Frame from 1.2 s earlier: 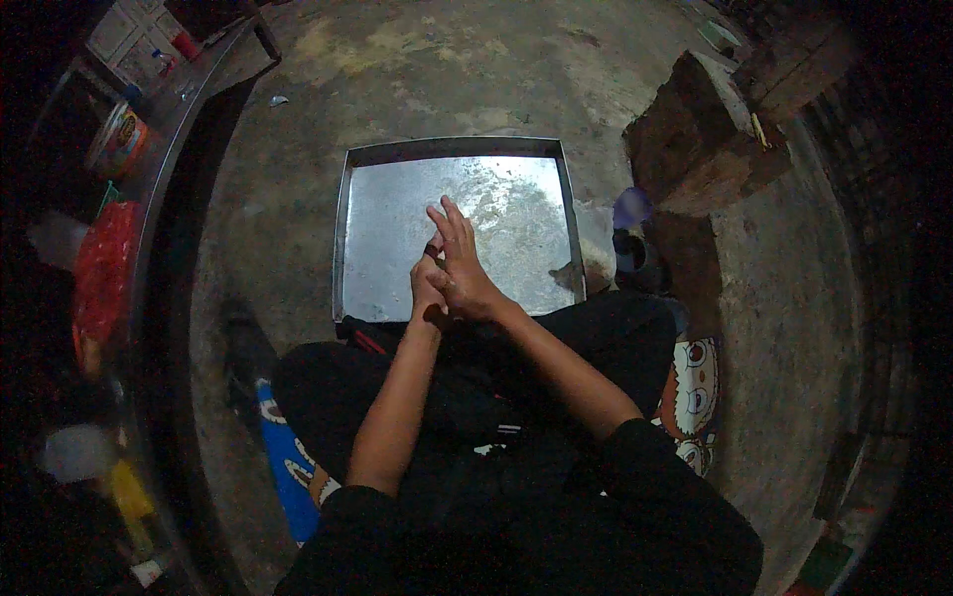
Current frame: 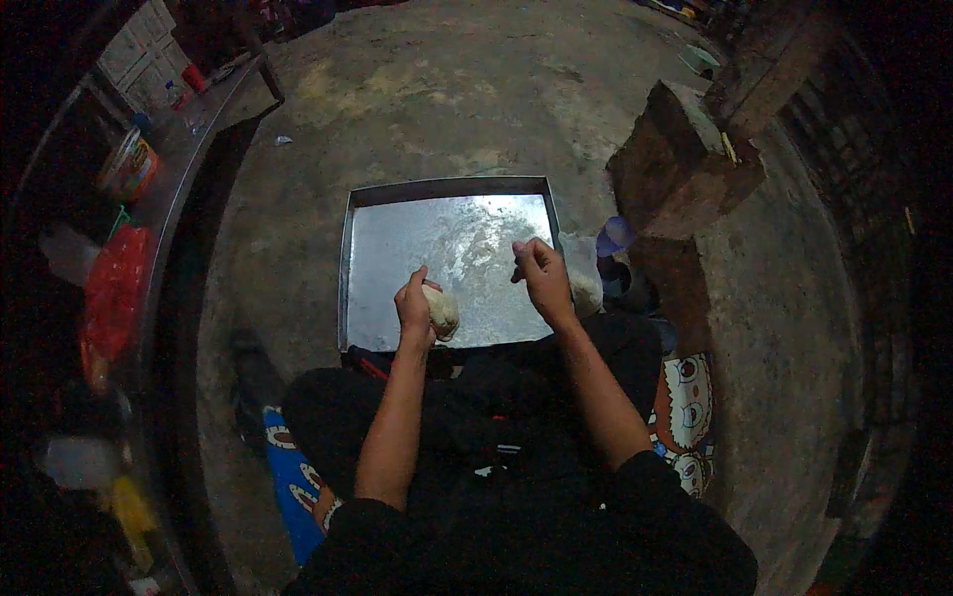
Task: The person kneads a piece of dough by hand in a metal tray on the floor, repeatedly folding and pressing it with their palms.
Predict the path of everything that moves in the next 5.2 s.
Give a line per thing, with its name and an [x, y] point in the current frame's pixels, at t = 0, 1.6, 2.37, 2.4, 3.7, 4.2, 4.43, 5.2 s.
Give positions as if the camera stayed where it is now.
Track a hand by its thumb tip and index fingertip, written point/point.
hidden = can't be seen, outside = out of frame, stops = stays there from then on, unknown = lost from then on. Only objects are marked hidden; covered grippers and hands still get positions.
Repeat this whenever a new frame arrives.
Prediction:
pale lump of dough: [441, 311] [447, 299] [445, 299] [445, 299] [451, 299] [445, 296] [424, 293] [434, 299]
left hand: [421, 267]/[432, 287] [437, 270]/[458, 276] [422, 265]/[438, 276] [420, 265]/[436, 276] [453, 279]/[461, 288] [438, 272]/[447, 276] [419, 269]/[426, 275] [429, 278]/[434, 282]
right hand: [515, 246]/[520, 263] [450, 293]/[446, 261] [455, 292]/[459, 262] [456, 292]/[457, 263] [460, 290]/[460, 263] [530, 240]/[519, 227] [772, 211]/[760, 199] [835, 275]/[829, 267]

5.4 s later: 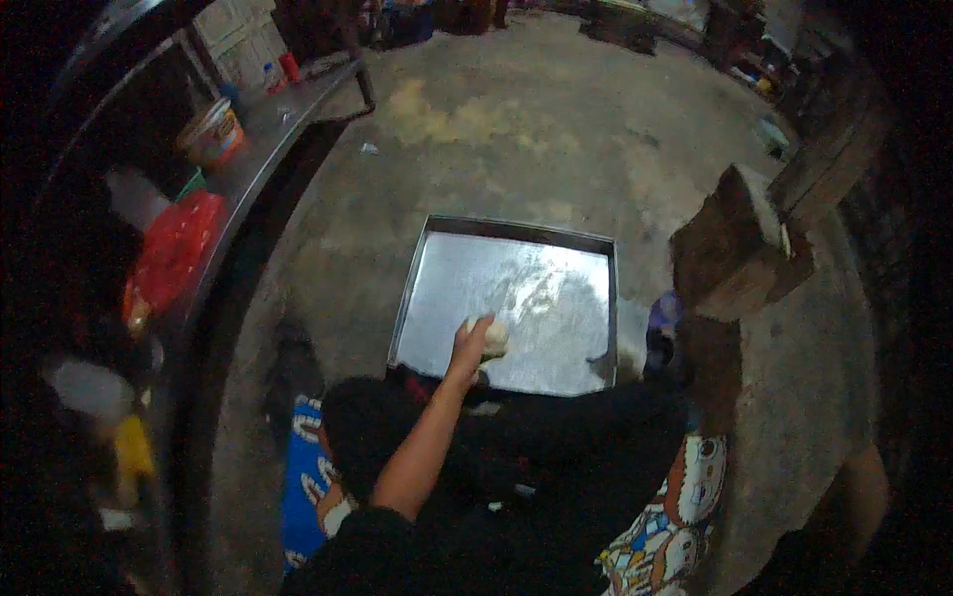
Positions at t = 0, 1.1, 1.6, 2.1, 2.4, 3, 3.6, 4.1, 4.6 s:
pale lump of dough: [490, 337] [487, 335] [492, 326] [513, 302] [531, 325] [513, 320] [505, 305] [515, 331] [502, 316]
left hand: [491, 306]/[493, 312] [489, 314]/[491, 315] [492, 304]/[495, 308] [490, 281]/[521, 287] [518, 289]/[531, 304] [500, 294]/[520, 298] [461, 278]/[487, 269] [499, 297]/[501, 288] [480, 288]/[520, 285]
right hand: [855, 378]/[853, 369] [840, 394]/[841, 387] [852, 344]/[854, 332] [518, 295]/[519, 276] [552, 286]/[534, 305] [524, 284]/[534, 270] [528, 290]/[512, 273] [529, 294]/[522, 308] [510, 269]/[537, 255]

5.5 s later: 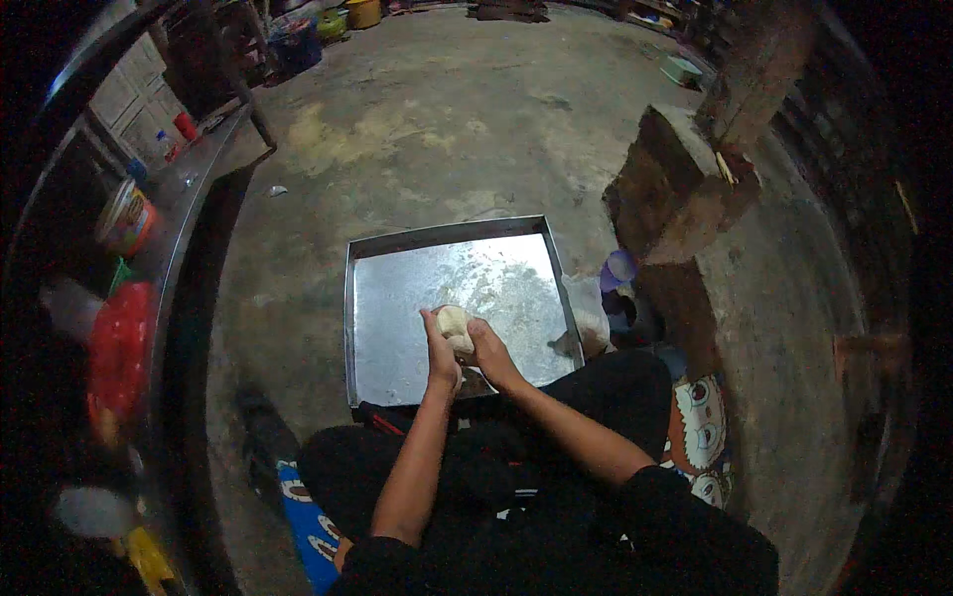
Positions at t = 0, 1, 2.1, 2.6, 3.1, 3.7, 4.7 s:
pale lump of dough: [456, 331] [461, 356] [465, 345] [450, 339] [474, 344] [473, 346] [459, 349]
left hand: [417, 313]/[449, 308] [443, 308]/[472, 310] [452, 316]/[462, 319] [420, 308]/[440, 320] [435, 309]/[428, 303] [462, 318]/[484, 320] [441, 313]/[456, 326]
right hand: [473, 323]/[459, 325] [471, 317]/[464, 336] [470, 314]/[470, 311] [479, 316]/[467, 310] [484, 297]/[476, 324] [481, 302]/[474, 297] [476, 322]/[467, 317]

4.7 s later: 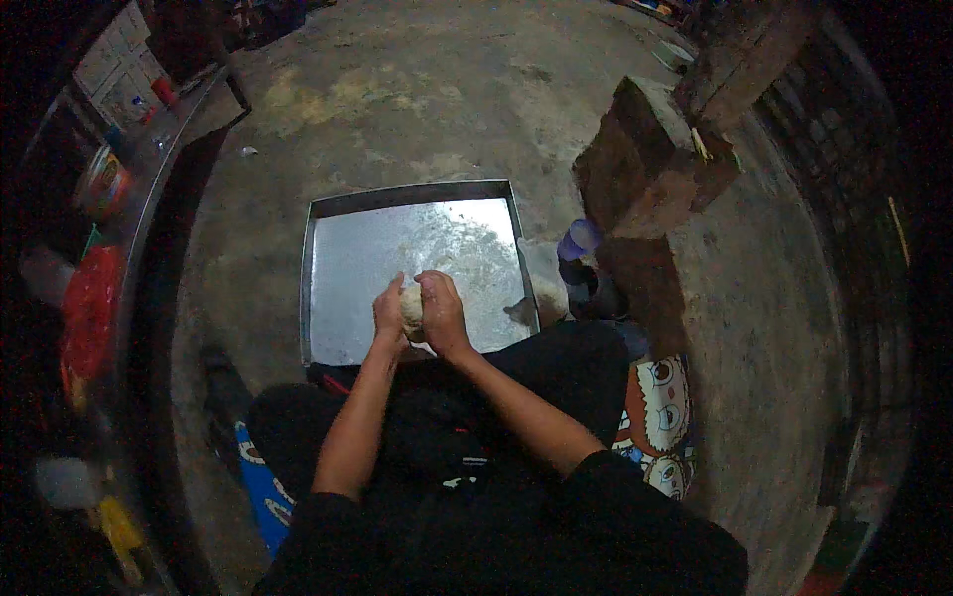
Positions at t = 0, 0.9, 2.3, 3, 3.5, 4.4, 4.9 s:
pale lump of dough: [412, 310] [419, 303] [420, 303] [402, 292] [420, 296] stops
left hand: [398, 273]/[412, 287] [401, 273]/[418, 293] [394, 272]/[409, 271] [393, 271]/[400, 276] [392, 267]/[423, 271] [406, 272]/[408, 267] [411, 273]/[409, 270]
right hand: [428, 282]/[421, 277] [425, 271]/[429, 287] [443, 274]/[431, 266] [424, 287]/[415, 288] [434, 282]/[413, 294] [432, 282]/[425, 303] [435, 285]/[428, 304]

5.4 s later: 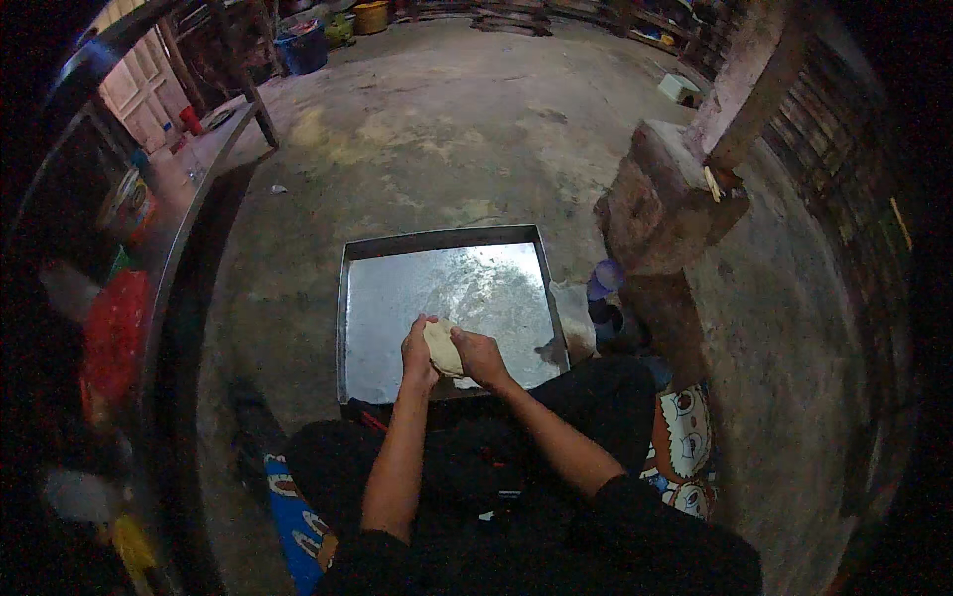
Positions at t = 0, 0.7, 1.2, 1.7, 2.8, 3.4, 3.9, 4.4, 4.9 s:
pale lump of dough: [442, 349] [434, 335] [447, 362] [456, 359] [470, 351] [456, 344] [469, 345] [463, 329] [460, 332]
left hand: [419, 315]/[435, 319] [409, 318]/[432, 311] [438, 315]/[454, 314] [447, 317]/[478, 330] [449, 315]/[451, 335] [423, 305]/[430, 324] [428, 301]/[446, 308] [435, 306]/[446, 320] [435, 307]/[444, 320]
right hand: [454, 332]/[447, 339] [445, 337]/[449, 316] [448, 328]/[453, 350] [453, 333]/[466, 297] [479, 299]/[473, 331] [476, 297]/[478, 326] [474, 307]/[476, 300] [519, 266]/[501, 276] [484, 296]/[476, 306]

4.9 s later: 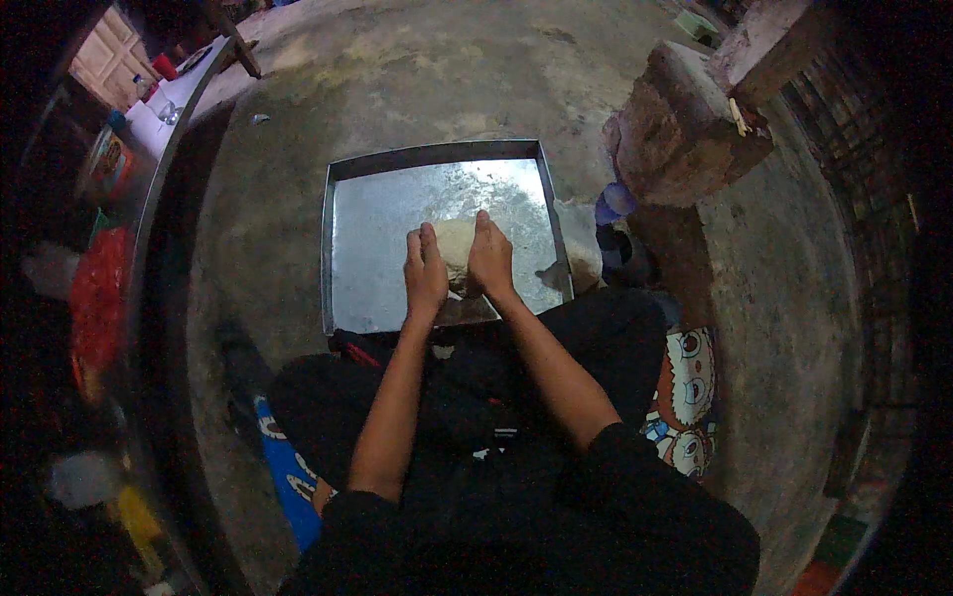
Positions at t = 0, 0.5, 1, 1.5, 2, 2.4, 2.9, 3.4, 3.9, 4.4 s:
pale lump of dough: [454, 255] [418, 268] [444, 254] [484, 223] [425, 273] [415, 277] [419, 284] [413, 287] [440, 260] [476, 225]
left hand: [426, 227]/[436, 241] [390, 234]/[415, 260] [379, 218]/[395, 250] [408, 225]/[448, 236] [372, 222]/[399, 238] [372, 220]/[392, 241] [370, 222]/[399, 222] [346, 217]/[372, 223] [395, 215]/[440, 197] [471, 236]/[473, 242]
right hand: [481, 215]/[472, 226] [421, 260]/[432, 262] [488, 223]/[483, 233] [514, 211]/[498, 215] [454, 253]/[442, 261] [409, 330]/[440, 226] [434, 324]/[442, 290] [440, 334]/[459, 308] [446, 288]/[447, 255] [496, 217]/[484, 239]

